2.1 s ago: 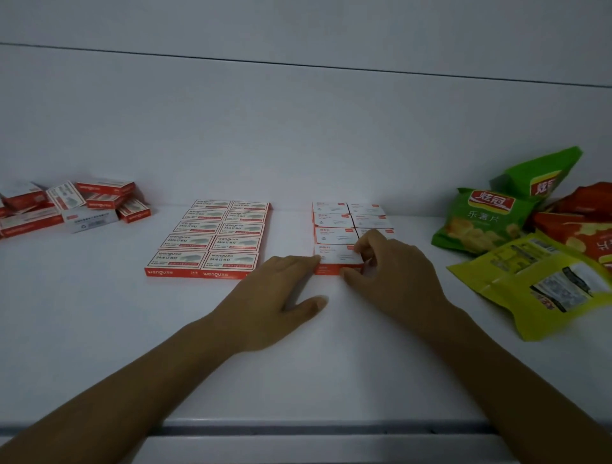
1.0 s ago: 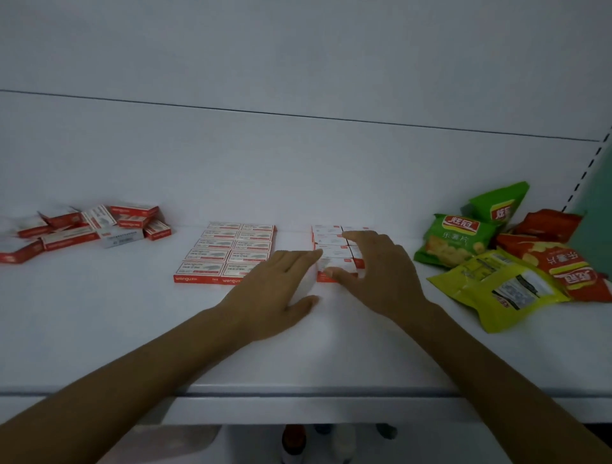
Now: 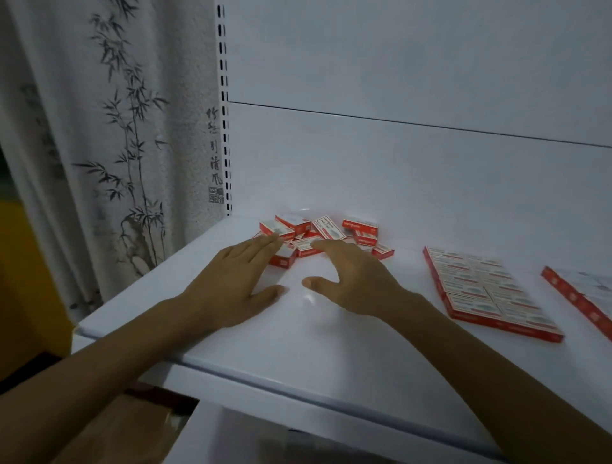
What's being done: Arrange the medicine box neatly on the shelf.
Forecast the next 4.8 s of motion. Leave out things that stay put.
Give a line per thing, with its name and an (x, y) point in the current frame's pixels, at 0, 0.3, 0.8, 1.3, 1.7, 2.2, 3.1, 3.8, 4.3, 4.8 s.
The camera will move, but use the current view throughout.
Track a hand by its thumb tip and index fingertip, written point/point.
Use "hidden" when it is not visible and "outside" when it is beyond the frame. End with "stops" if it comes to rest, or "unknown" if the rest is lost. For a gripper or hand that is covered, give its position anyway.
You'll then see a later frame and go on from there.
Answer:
white medicine box with red sides: (283, 255) (283, 255) (284, 267) (281, 256) (363, 237) outside outside outside outside outside
left hand: (286, 286)/(281, 236) (257, 269)/(257, 231) (256, 273)/(267, 245) (258, 268)/(267, 233) (343, 259)/(347, 208) outside outside outside outside outside
right hand: (302, 277)/(311, 237) (264, 270)/(271, 245) (274, 276)/(291, 250) (274, 269)/(284, 234) (360, 255)/(374, 214) outside outside outside outside outside

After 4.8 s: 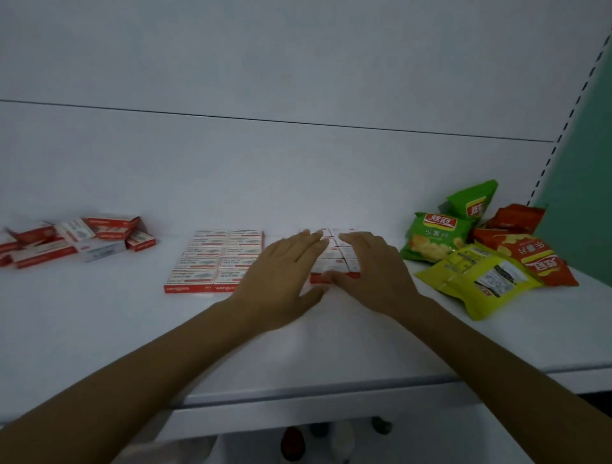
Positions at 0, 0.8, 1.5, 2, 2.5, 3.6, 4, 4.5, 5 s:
flat red-bordered printed box: (43, 253) (43, 253) (39, 266) (37, 274) (29, 271) (186, 235) (221, 251) (210, 234) (204, 230)
left hand: (330, 284)/(326, 237) outside/(10, 242) (1, 278)/(13, 240) outside/(13, 251) outside (122, 271)/(136, 226) (190, 245)/(192, 231) (187, 244)/(195, 240) (186, 241)/(193, 230)
right hand: (322, 273)/(341, 238) (6, 294)/(30, 251) (8, 262)/(20, 245) (4, 280)/(37, 246) (1, 277)/(18, 246) (170, 243)/(189, 219) (214, 250)/(224, 230) (211, 239)/(210, 233) (203, 235)/(206, 227)

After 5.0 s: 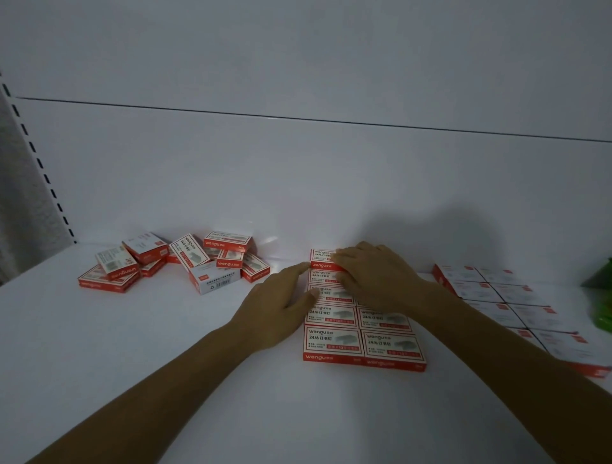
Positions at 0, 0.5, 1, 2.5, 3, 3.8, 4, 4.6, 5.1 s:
flat red-bordered printed box: (228, 240) (228, 240) hidden (245, 221) (323, 250) (376, 282) (371, 271) (367, 262) (370, 264)
left hand: (323, 284)/(322, 263) (325, 290)/(329, 270) (273, 257)/(268, 236) (220, 217)/(230, 214) (312, 286)/(294, 244) (339, 363)/(341, 303) (339, 362)/(335, 294) (338, 357)/(333, 286) (341, 351)/(326, 281)
right hand: (333, 270)/(329, 255) (336, 271)/(331, 251) (317, 263)/(312, 239) (224, 233)/(231, 190) (314, 264)/(318, 228) (385, 290)/(377, 283) (379, 275)/(378, 277) (365, 278)/(369, 257) (372, 269)/(376, 257)

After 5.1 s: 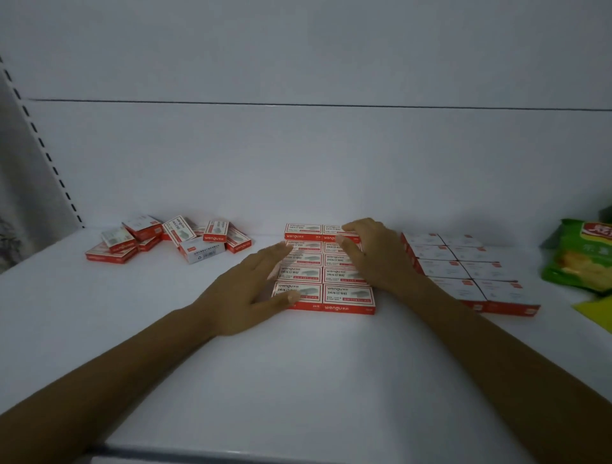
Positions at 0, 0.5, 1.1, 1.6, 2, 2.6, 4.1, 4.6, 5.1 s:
flat red-bordered printed box: (216, 231) (216, 231) (216, 231) (213, 224) (173, 238) (175, 255) (305, 251) (300, 239) (299, 239)
left hand: (297, 293)/(293, 243) (297, 286)/(299, 260) (188, 267)/(201, 240) (161, 263)/(178, 251) (162, 257)/(157, 209) (160, 268)/(166, 239) (279, 281)/(290, 271) (278, 281)/(289, 267) (277, 278)/(289, 266)
right hand: (338, 234)/(344, 225) (312, 255)/(318, 249) (219, 245)/(226, 235) (202, 226)/(222, 219) (168, 254)/(173, 220) (162, 271)/(177, 237) (302, 266)/(307, 255) (305, 254)/(306, 249) (302, 260)/(304, 249)

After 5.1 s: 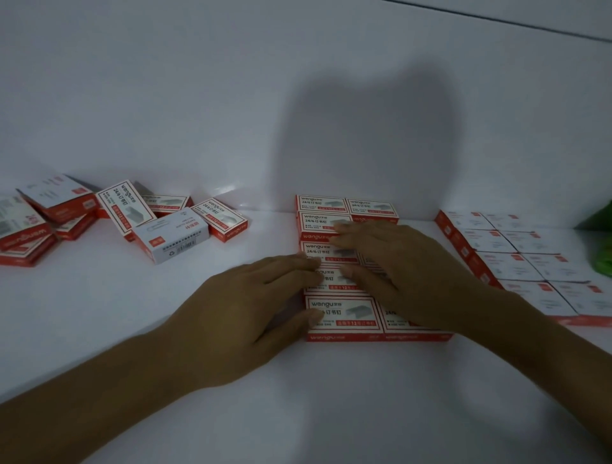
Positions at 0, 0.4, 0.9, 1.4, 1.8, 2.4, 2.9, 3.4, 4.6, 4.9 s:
white medicine box with red sides: (171, 235) (171, 235) (171, 235) (162, 236) (121, 283) (120, 290) (388, 325) outside (570, 347) (578, 354)
left hand: (319, 304)/(321, 272) (323, 307)/(324, 265) (249, 314)/(265, 250) (60, 293)/(78, 220) (87, 323)/(105, 251) (71, 356)/(91, 251) (343, 285)/(367, 288) outside outside/(572, 339) outside/(573, 333)
right hand: (342, 264)/(329, 239) (346, 248)/(332, 213) (285, 286)/(269, 233) (145, 276)/(150, 223) (88, 323)/(116, 252) (93, 325)/(110, 254) (389, 404)/(410, 304) outside (593, 375)/(583, 321) (604, 366)/(591, 327)

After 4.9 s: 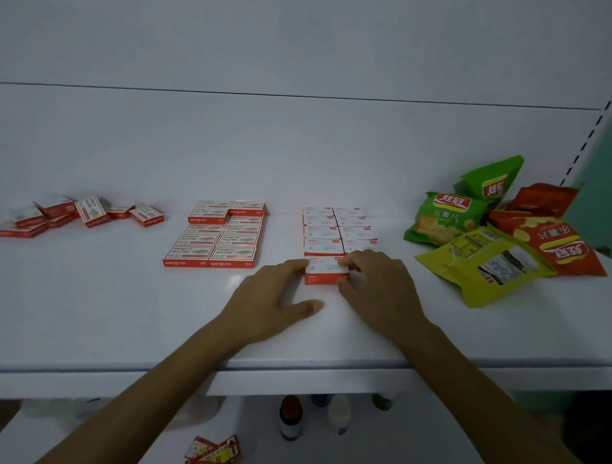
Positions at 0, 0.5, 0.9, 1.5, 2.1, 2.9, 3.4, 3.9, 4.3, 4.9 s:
white medicine box with red sides: (55, 206) (55, 206) (55, 206) (55, 206) (55, 206) (55, 206) (53, 203) outside outside outside
left hand: (322, 296)/(313, 253) (323, 289)/(310, 245) (307, 277)/(303, 212) (78, 279)/(91, 214) outside (1, 248)/outside outside outside outside outside
right hand: (337, 274)/(341, 256) (332, 271)/(344, 248) (307, 233)/(331, 212) (77, 237)/(137, 212) outside/(1, 232) (9, 225)/(26, 210) (52, 206)/(73, 195) outside/(5, 194) outside outside/(4, 225)

